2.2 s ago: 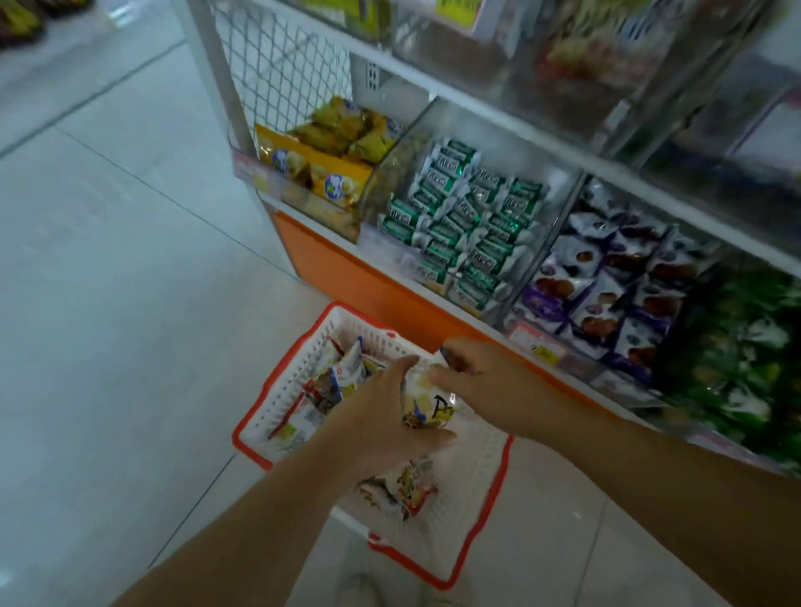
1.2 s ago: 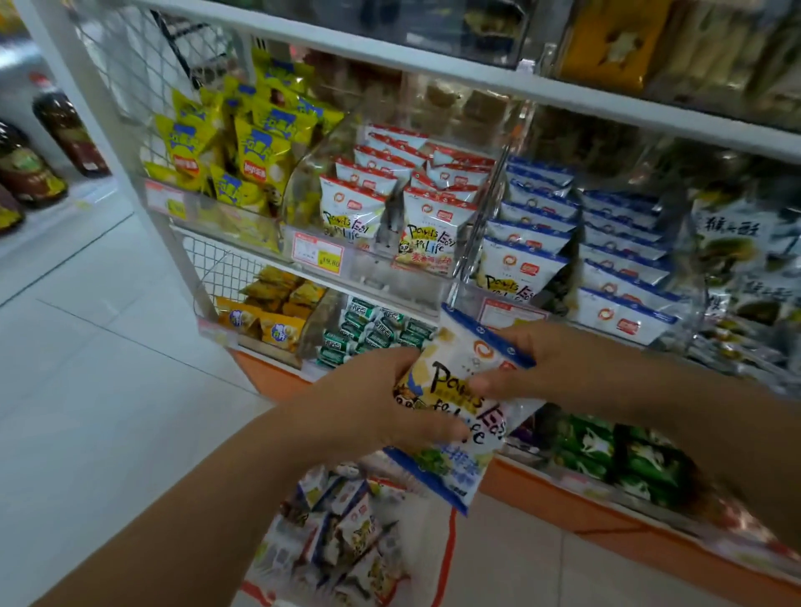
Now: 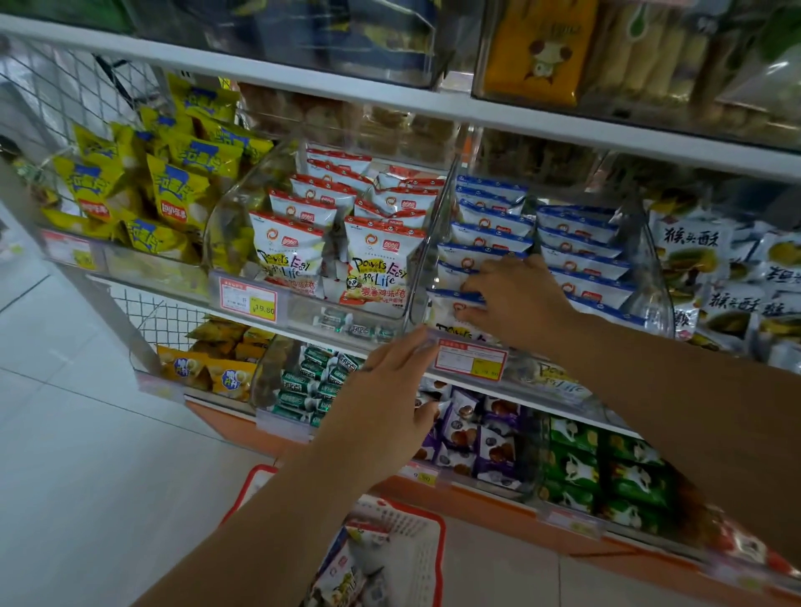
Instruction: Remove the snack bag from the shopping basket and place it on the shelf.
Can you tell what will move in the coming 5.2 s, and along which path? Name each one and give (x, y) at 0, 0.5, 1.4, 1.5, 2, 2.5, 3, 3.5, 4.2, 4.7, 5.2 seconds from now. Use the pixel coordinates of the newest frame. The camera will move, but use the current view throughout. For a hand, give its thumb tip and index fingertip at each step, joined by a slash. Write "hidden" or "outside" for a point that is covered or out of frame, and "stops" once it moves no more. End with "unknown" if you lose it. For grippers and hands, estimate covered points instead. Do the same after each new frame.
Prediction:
blue-trimmed white snack bag: (458, 319) (449, 341) stops
red-trimmed white snack bag: hidden hidden hidden hidden hidden hidden (271, 548) (290, 508) (290, 473) (263, 433) (237, 414)
red-trimmed white snack bag: hidden hidden outside outside outside outside outside (296, 513) (265, 488) (259, 474) (221, 466)
left hand: (441, 397)/(442, 330) (429, 406)/(430, 350) (196, 521)/(214, 504) (199, 523)/(216, 506) (239, 540)/(242, 547) (240, 556)/(297, 525) (263, 531)/(275, 531) (273, 479)/(302, 486) (262, 441)/(283, 443) (242, 409)/(262, 411) (234, 401)/(252, 399)
right hand: (453, 311)/(462, 295) (438, 329)/(433, 321) (284, 545)/(288, 560) (280, 544)/(277, 562) (277, 597)/(279, 600) outside/(278, 590) outside/(312, 599) (317, 516)/(318, 489) (291, 492)/(298, 463) (289, 448)/(298, 452) (201, 451)/(277, 389)

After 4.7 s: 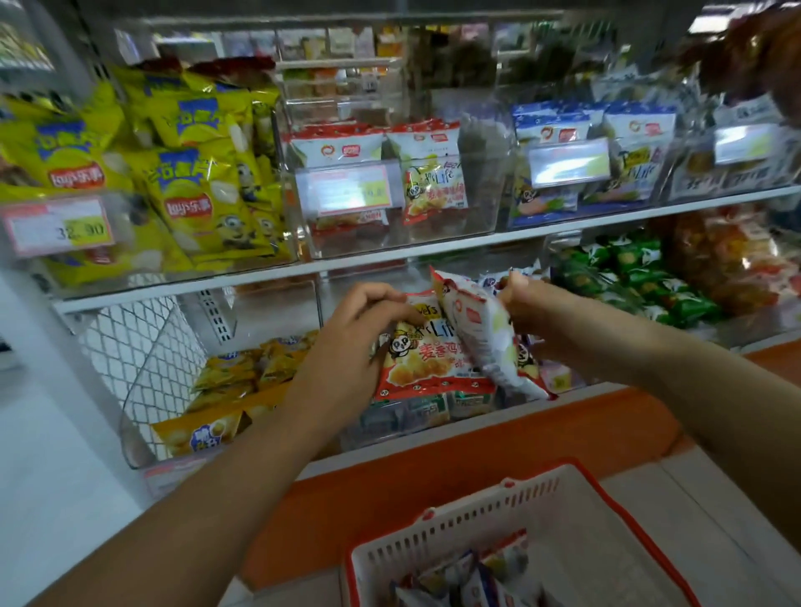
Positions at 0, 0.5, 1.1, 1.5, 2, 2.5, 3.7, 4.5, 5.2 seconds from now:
red-trimmed white snack bag: (425, 350) (407, 308) (356, 59) (353, 7) (360, 143) (347, 172) (331, 173) hidden hidden
red-trimmed white snack bag: (488, 335) (474, 294) (435, 65) (408, 43) (426, 84) (416, 137) (396, 183) (361, 184) (353, 186)
left hand: (379, 347)/(416, 318) (392, 300)/(427, 263) (376, 56)/outside (352, 64)/outside (349, 144)/(340, 98) (336, 177)/(310, 158) (332, 168)/(313, 148) (310, 130)/(333, 122) (341, 161)/(361, 133)
right hand: (490, 308)/(481, 340) (452, 271)/(428, 271) (419, 39)/(405, 54) (400, 56)/(400, 27) (420, 103)/(420, 61) (412, 128)/(414, 117) (378, 161)/(395, 187) (344, 167)/(366, 192) (352, 159)/(367, 205)

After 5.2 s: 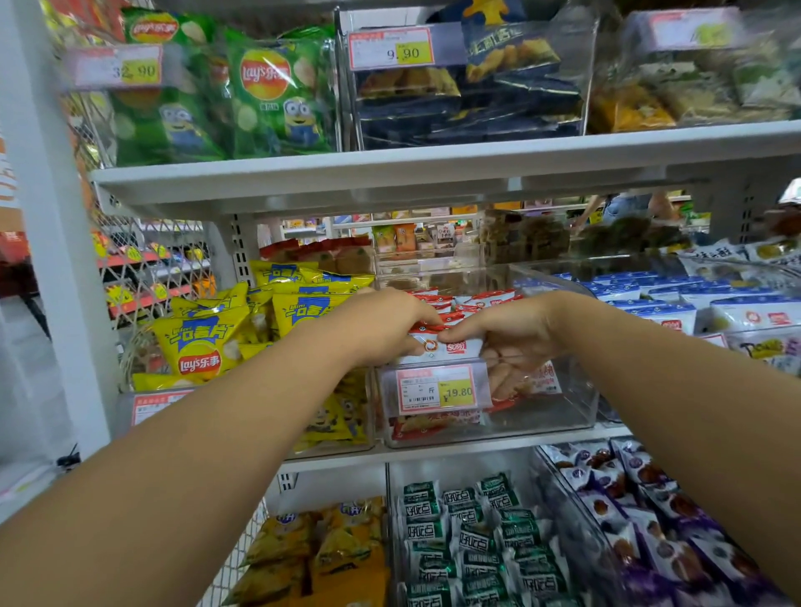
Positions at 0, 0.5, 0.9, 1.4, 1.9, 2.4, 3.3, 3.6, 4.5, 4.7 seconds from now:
left hand: (427, 348)/(447, 320) (418, 354)/(438, 331) (471, 376)/(491, 355) outside outside outside outside outside outside outside
right hand: (438, 349)/(450, 390) (433, 347)/(453, 372) (500, 398)/(499, 400) outside outside outside outside outside outside outside

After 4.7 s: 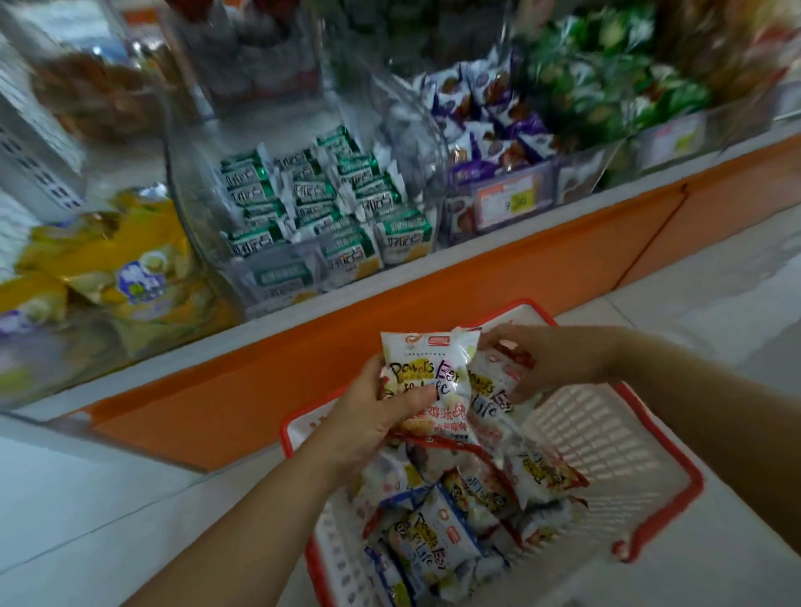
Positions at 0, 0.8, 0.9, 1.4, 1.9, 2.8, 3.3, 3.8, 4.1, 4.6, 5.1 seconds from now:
red-trimmed white snack bag: (429, 386) hidden hidden hidden hidden hidden hidden hidden outside outside outside
red-trimmed white snack bag: (494, 382) outside hidden outside outside outside outside outside hidden hidden hidden

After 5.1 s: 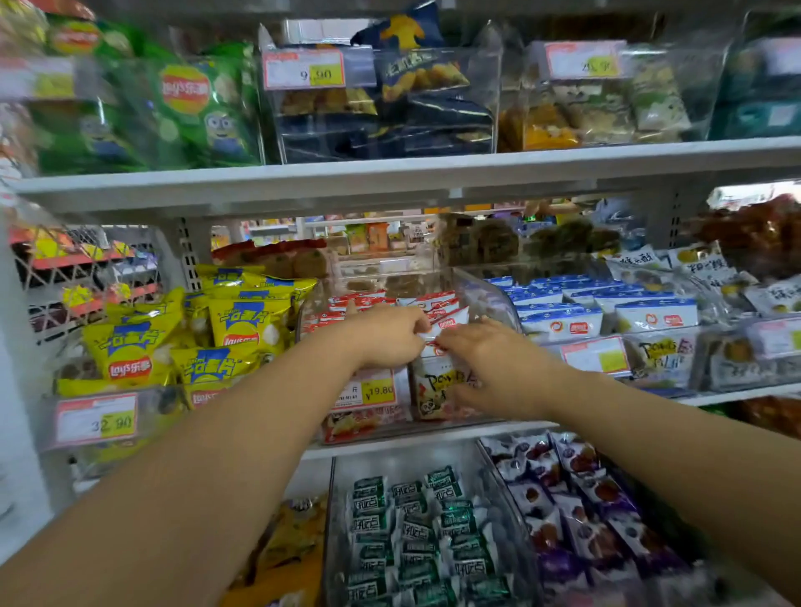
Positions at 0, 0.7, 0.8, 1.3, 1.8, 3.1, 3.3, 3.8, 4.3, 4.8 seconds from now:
left hand: (419, 342)/(429, 335) (409, 402)/(412, 347) (412, 406)/(412, 345) (418, 411)/(391, 321) (414, 423)/(385, 343) (392, 399)/(397, 342) (419, 448)/(432, 408) outside outside outside
right hand: (448, 390)/(434, 338) (414, 402)/(437, 327) (417, 396)/(438, 330) (406, 425)/(412, 322) (424, 431)/(430, 357) (443, 361)/(454, 352) (445, 403)/(454, 390) outside outside outside

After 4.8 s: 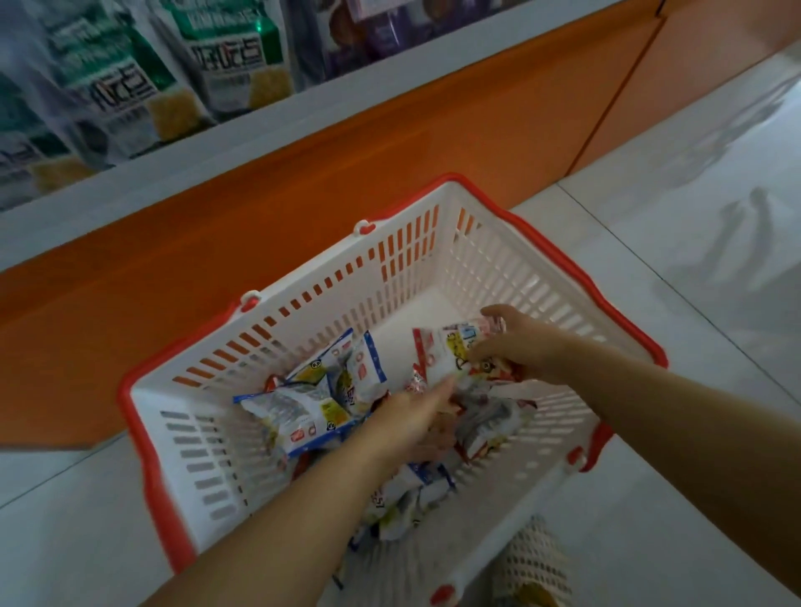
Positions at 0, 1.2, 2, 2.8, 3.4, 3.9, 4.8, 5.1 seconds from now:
red-trimmed white snack bag: (432, 407) (339, 337) hidden hidden hidden hidden hidden hidden
red-trimmed white snack bag: (461, 350) (452, 407) hidden hidden hidden hidden hidden hidden
left hand: (458, 380)/(460, 408) (342, 317)/(327, 305) unknown
right hand: (466, 362)/(479, 319) (471, 395)/(487, 381) unknown

